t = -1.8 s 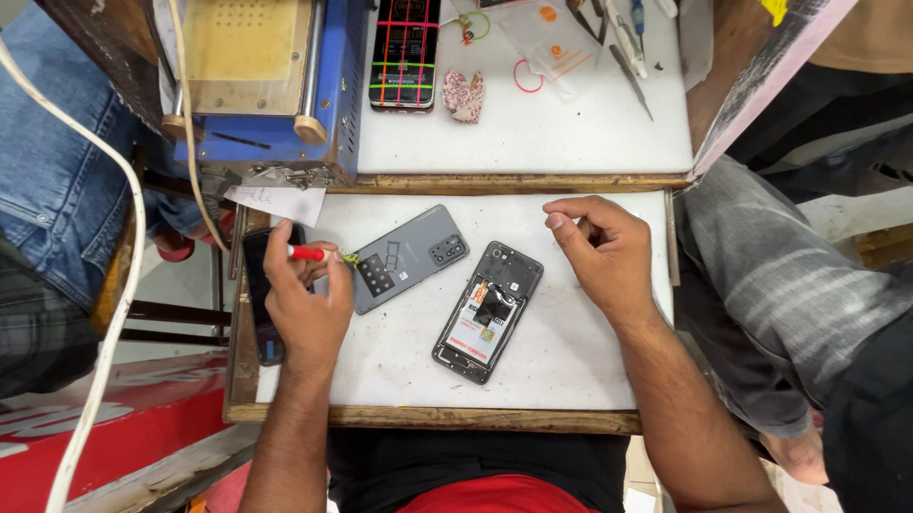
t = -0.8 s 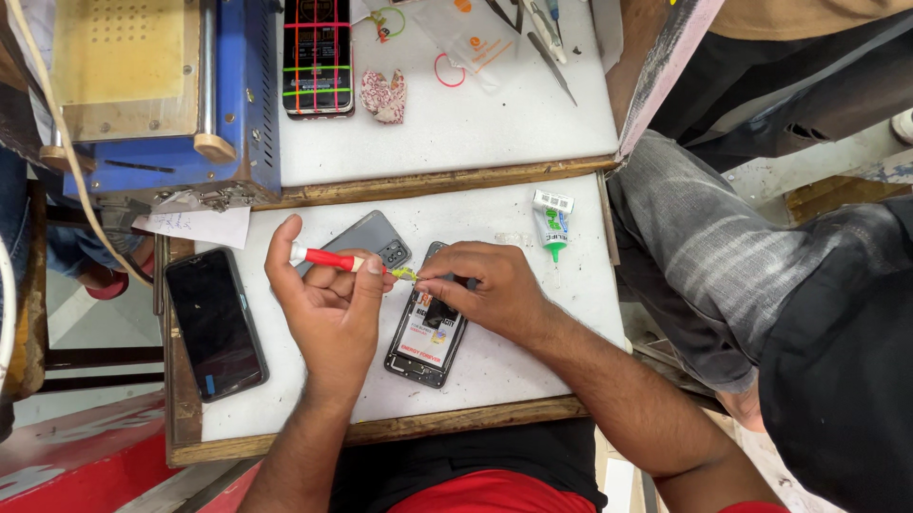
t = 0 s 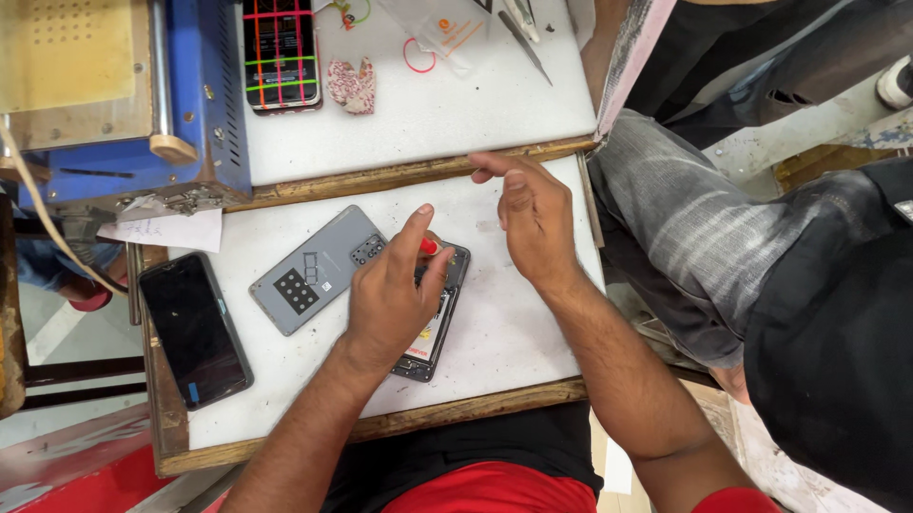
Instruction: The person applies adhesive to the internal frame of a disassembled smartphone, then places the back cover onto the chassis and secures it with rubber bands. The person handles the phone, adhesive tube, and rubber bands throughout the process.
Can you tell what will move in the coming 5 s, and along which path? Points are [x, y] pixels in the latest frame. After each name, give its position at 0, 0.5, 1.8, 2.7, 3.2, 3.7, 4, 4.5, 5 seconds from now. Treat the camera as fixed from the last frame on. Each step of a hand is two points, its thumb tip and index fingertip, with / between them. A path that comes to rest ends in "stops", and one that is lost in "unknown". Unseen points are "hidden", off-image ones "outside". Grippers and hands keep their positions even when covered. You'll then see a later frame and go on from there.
red and white screwdriver: [428, 247] [436, 249] [441, 253] [443, 253] [451, 246] [459, 239] [453, 240] [444, 240] [439, 241]
left hand: [452, 254]/[423, 208] [458, 257]/[432, 215] [455, 260]/[437, 224] [458, 261]/[440, 226] [464, 266]/[464, 234] [465, 260]/[499, 235] [477, 252]/[479, 219] [462, 245]/[447, 207] [460, 246]/[440, 204]
right hand: [515, 170]/[475, 158] [516, 179]/[466, 172] [517, 180]/[464, 173] [521, 178]/[467, 172] [522, 177]/[465, 174] [534, 175]/[474, 175] stops

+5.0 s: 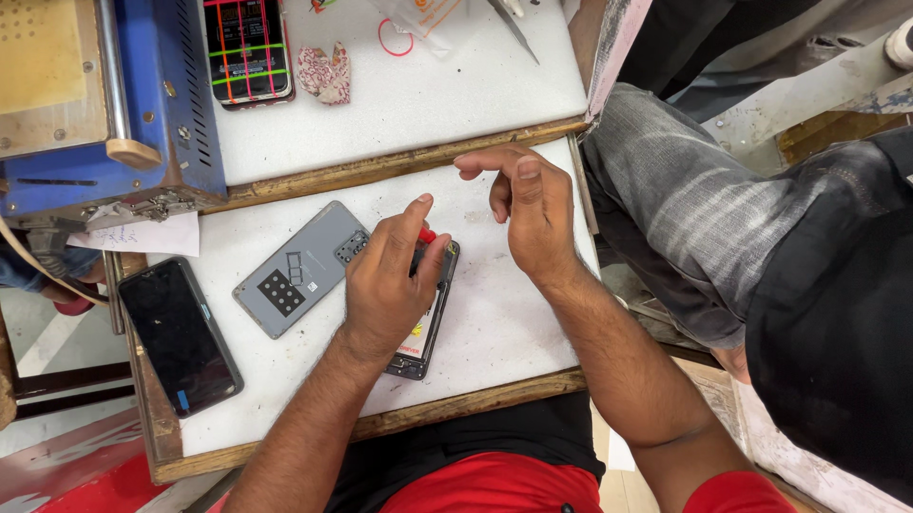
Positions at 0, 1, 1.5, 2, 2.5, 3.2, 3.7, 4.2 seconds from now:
red and white screwdriver: [427, 234] hidden hidden hidden hidden hidden [483, 211] [523, 63]
left hand: [449, 237]/[425, 195] [453, 252]/[474, 231] [457, 250]/[474, 211] [471, 256]/[485, 215] [451, 248]/[486, 200] [462, 247]/[499, 201] [463, 253]/[472, 187] [367, 336]/[358, 307]
right hand: [528, 161]/[465, 165] [531, 160]/[466, 164] [525, 167]/[462, 168] [476, 239]/[450, 172] [468, 238]/[456, 167] [480, 236]/[454, 169] [497, 207]/[490, 172] [542, 100]/[520, 77]

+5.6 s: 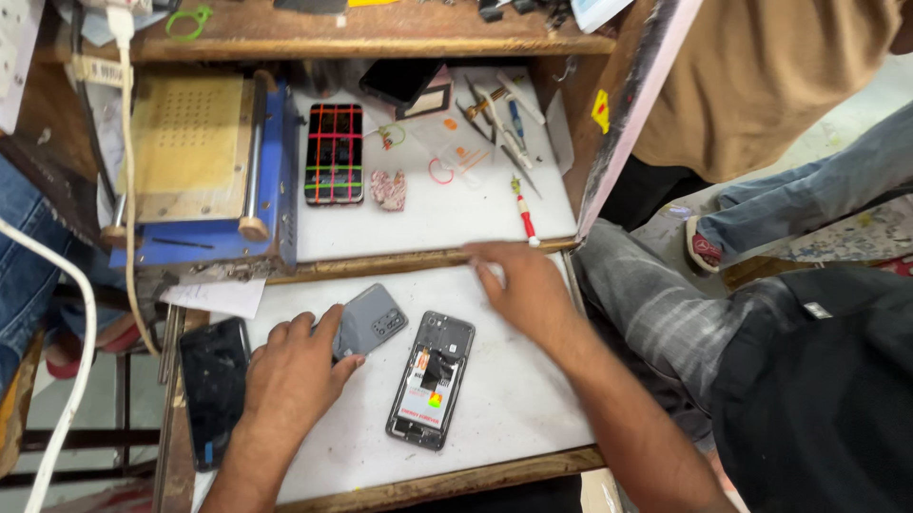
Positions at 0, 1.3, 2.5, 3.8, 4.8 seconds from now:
glue tube with green nozzle: hidden [537, 284] [226, 461] [365, 453] [359, 443]
left hand: [358, 361]/[337, 302] [369, 318]/[366, 302] [195, 453]/[217, 445] [334, 491]/[350, 452] [322, 470]/[341, 442]
right hand: [478, 263]/[471, 246] [550, 311]/[558, 285] [480, 288]/[479, 293] [498, 273]/[497, 280] [502, 273]/[499, 280]

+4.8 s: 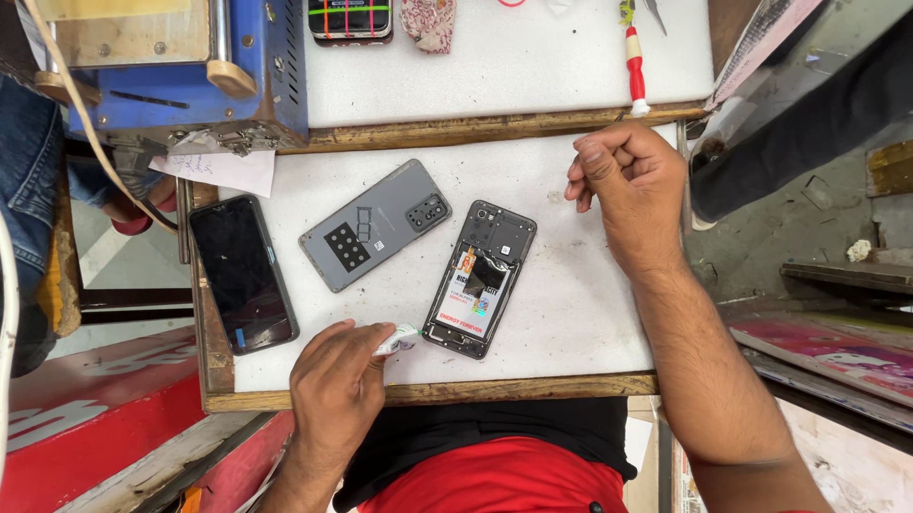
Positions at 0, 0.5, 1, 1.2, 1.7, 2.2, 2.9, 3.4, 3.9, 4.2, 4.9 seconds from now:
glue tube with green nozzle: [398, 339] [401, 325] [406, 312] [408, 305] [410, 290] [412, 277] [418, 257] [422, 237] [424, 221] [423, 210] [441, 210]
left hand: [368, 345]/[385, 323] [378, 328]/[389, 310] [383, 314]/[395, 296] [393, 305]/[398, 290] [399, 290]/[398, 278] [401, 276]/[403, 262] [408, 256]/[409, 243] [410, 238]/[412, 223] [410, 222]/[412, 208] [411, 210]/[415, 196] [424, 207]/[430, 194]
right hand: [587, 141]/[582, 151] [587, 142]/[582, 151] [590, 140]/[584, 150] [590, 140]/[584, 150] [590, 141]/[585, 148] [588, 142]/[580, 149] [587, 141]/[573, 143] [587, 137]/[573, 134] [590, 132]/[575, 128] stops

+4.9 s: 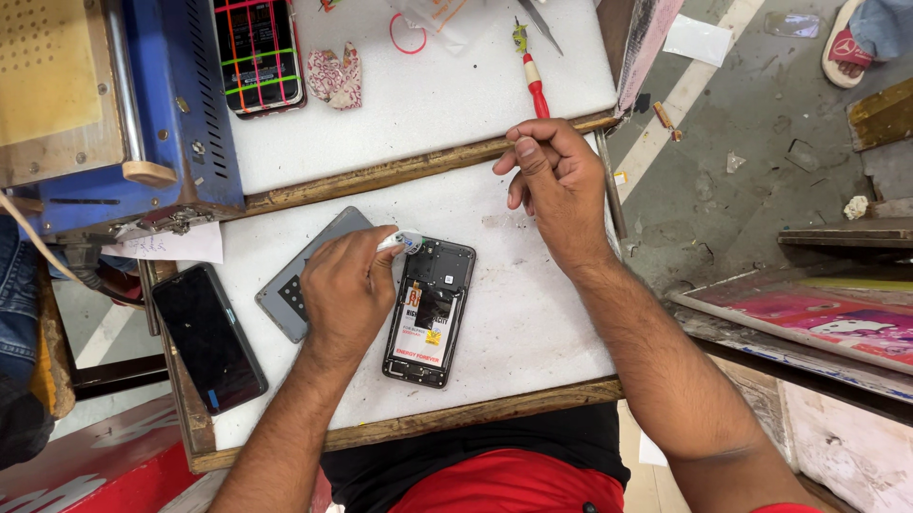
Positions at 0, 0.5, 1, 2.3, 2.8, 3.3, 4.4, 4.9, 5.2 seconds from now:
glue tube with green nozzle: [402, 242] [419, 242] [434, 246] [448, 274] [449, 294] [445, 314] [440, 354] [435, 369] [434, 380]
left hand: [385, 242]/[388, 229] [403, 244]/[409, 231] [423, 244]/[425, 235] [418, 275]/[436, 262] [429, 294]/[437, 281] [423, 314]/[434, 302] [417, 355]/[429, 339] [414, 371]/[424, 353] [407, 386]/[422, 365]
right hand: [524, 140]/[511, 140] [526, 136]/[512, 134] [522, 136]/[509, 132] [521, 133]/[510, 124] [525, 131]/[513, 122] [529, 128]/[515, 121] [538, 124]/[523, 118] stops

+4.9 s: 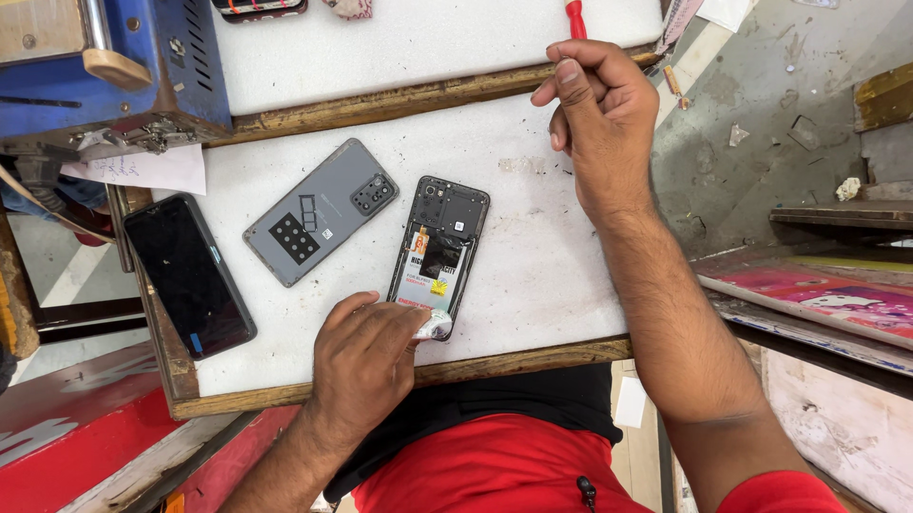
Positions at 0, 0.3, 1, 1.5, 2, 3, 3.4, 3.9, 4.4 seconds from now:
glue tube with green nozzle: [434, 326] [432, 338] [408, 340] [386, 333] [373, 332] [412, 195] [407, 179] stops
left hand: [411, 328]/[423, 309] [403, 343]/[420, 322] [378, 345]/[394, 323] [360, 339]/[374, 322] [343, 337]/[357, 319] [393, 199]/[414, 186] [394, 184]/[413, 172] stops
right hand: [567, 61]/[550, 54] [571, 61]/[553, 54] [575, 57]/[558, 52] [575, 59]/[558, 54] [556, 73]/[544, 66] [494, 169]/[497, 172] [482, 173]/[479, 172] stops

